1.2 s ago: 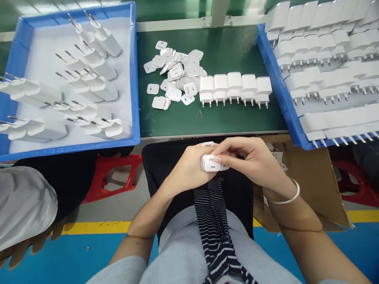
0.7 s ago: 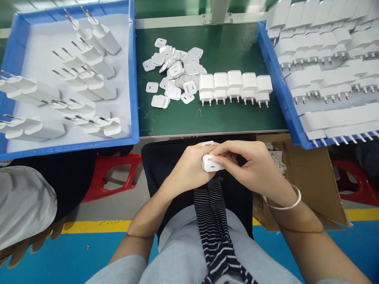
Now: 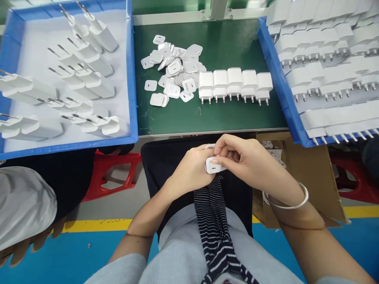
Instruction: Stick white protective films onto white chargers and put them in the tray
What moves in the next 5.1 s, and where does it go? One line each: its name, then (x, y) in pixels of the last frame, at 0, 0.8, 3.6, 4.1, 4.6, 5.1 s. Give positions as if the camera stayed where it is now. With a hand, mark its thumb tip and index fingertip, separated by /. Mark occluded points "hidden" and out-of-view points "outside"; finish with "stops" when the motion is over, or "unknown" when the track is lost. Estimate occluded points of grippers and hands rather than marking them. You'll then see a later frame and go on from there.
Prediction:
pair of white chargers: (216, 165) (217, 163) hidden (20, 40) stops
pair of white chargers: (257, 84) (257, 84) (257, 84) (245, 92) (241, 127) (230, 106)
white protective film: (210, 146) (210, 144) hidden (202, 156) (219, 116) hidden
left hand: (215, 165)/(223, 165) (226, 172)/(232, 161) unknown
right hand: (214, 159)/(219, 159) (221, 156)/(220, 151) (244, 111)/(245, 105) (240, 95)/(255, 76) (253, 122)/(266, 107) (274, 92)/(282, 79)

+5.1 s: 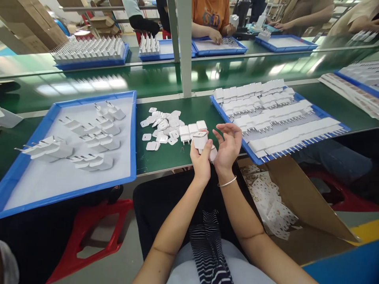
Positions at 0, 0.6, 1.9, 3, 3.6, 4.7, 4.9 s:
pair of white chargers: (204, 145) (205, 148) (202, 167) (207, 205) (203, 194) (205, 188) (205, 188)
white protective film: hidden hidden (185, 163) (203, 182) (210, 168) (214, 185) (214, 185)
left hand: (210, 139)/(204, 132) (206, 146)/(205, 135) (212, 170)/(201, 153) (208, 212)/(221, 199) (213, 206)/(219, 187) (218, 201)/(208, 183) (218, 201)/(208, 182)
right hand: (227, 135)/(228, 128) (224, 138)/(222, 139) (227, 159)/(214, 150) (204, 176)/(208, 181) (213, 164)/(215, 170) (212, 181)/(210, 179) (210, 181)/(211, 181)

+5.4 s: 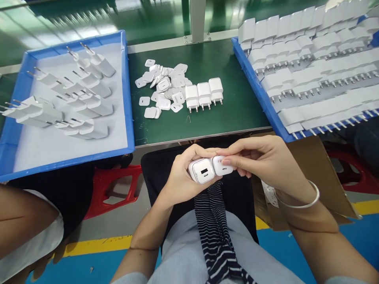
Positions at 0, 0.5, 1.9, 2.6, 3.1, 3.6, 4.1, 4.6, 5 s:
pair of white chargers: (212, 169) (212, 169) (178, 172) (159, 154) (193, 148) (195, 143) (192, 144) (198, 146) (199, 144)
white protective film: (223, 165) (223, 165) (184, 168) (167, 146) (200, 142) (203, 138) (199, 139) (205, 140) (203, 135)
white protective film: hidden hidden hidden (153, 119) (198, 125) (217, 116) (222, 123) (226, 125) (213, 138)
white protective film: hidden hidden hidden hidden hidden (204, 123) (196, 125) (201, 127) (198, 122)
left hand: (226, 181)/(217, 161) (225, 182)/(217, 162) (191, 184)/(189, 159) (178, 161)/(166, 133) (209, 154)/(203, 132) (213, 152)/(206, 130) (207, 150)/(201, 132) (210, 149)/(207, 132) (208, 144)/(204, 127)

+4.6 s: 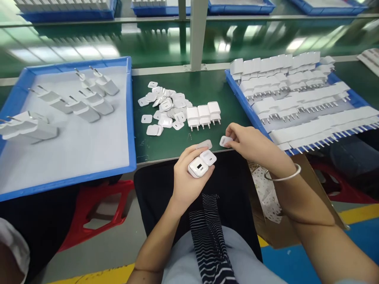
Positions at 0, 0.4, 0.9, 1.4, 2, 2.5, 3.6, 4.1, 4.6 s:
pair of white chargers: (202, 163) (201, 162) (197, 165) (194, 167) (195, 168) (194, 168) (134, 158) (82, 141) (86, 143)
white protective film: (226, 142) (219, 157) (203, 167) (200, 168) (200, 170) (197, 170) (137, 168) hidden hidden
white protective film: (204, 145) (202, 141) (202, 141) (200, 142) (200, 143) (198, 143) (136, 135) (144, 127) (151, 121)
left hand: (213, 166)/(211, 150) (212, 161)/(208, 146) (211, 160)/(207, 145) (208, 160)/(205, 146) (208, 162)/(205, 147) (208, 161)/(205, 147) (143, 161)/(148, 141) (117, 148)/(111, 152) (152, 152)/(163, 148)
right hand: (227, 141)/(227, 139) (222, 159)/(223, 155) (204, 168)/(206, 164) (200, 168)/(203, 164) (197, 169)/(203, 161) (195, 172)/(204, 163) (219, 157)/(217, 153) (244, 142)/(243, 143) (265, 138)/(293, 125)

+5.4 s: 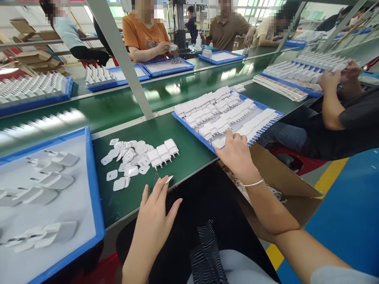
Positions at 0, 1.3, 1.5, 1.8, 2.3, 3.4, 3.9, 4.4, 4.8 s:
pair of white chargers: (222, 144) (221, 140) (220, 140) (222, 139) (212, 161) (198, 175) (193, 180) (182, 181) (186, 195)
white protective film: (169, 179) (203, 148) (207, 143) (210, 144) (194, 149) (186, 155) (183, 156) (181, 161) (188, 175)
left hand: (178, 198)/(173, 180) (211, 162)/(205, 148) (217, 160)/(210, 146) (225, 160)/(215, 145) (228, 172)/(199, 150) (214, 184)/(195, 158) (210, 184)/(191, 157) (202, 181)/(187, 163) (205, 199)/(194, 178)
right hand: (219, 146)/(225, 136) (218, 143)/(226, 133) (221, 143)/(227, 134) (217, 143)/(228, 135) (218, 165)/(223, 153) (207, 178)/(214, 168) (200, 178)/(206, 172) (205, 183)/(204, 183) (194, 165)/(198, 177)

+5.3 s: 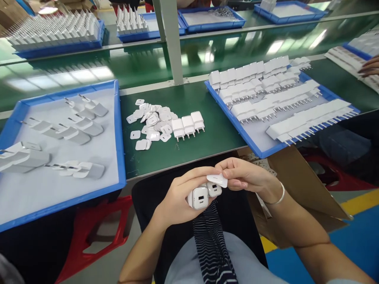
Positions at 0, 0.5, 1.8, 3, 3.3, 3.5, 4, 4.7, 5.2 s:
pair of white chargers: (205, 194) (205, 183) (208, 191) (201, 186) (198, 184) (198, 180) (202, 182) (204, 184) (205, 186)
white protective film: (217, 181) (214, 176) (214, 183) (206, 179) (204, 174) (203, 171) (207, 172) (210, 174) hidden
white protective film: hidden (205, 161) (211, 169) (205, 167) (207, 172) (198, 186) (201, 186) (203, 187) (204, 189)
left hand: (217, 197)/(222, 181) (213, 182)/(214, 167) (212, 188)/(215, 172) (205, 183)/(210, 171) (203, 180)/(206, 165) (210, 182)/(206, 163) (213, 183)/(211, 165) (216, 187)/(215, 171) (217, 187)/(216, 172)
right hand: (221, 175)/(226, 180) (216, 174)/(225, 182) (213, 179)/(227, 185) (215, 161)/(218, 177) (212, 178)/(220, 185) (204, 189)/(215, 199) (204, 191)/(215, 198) (205, 195)/(223, 199) (203, 197)/(224, 197)

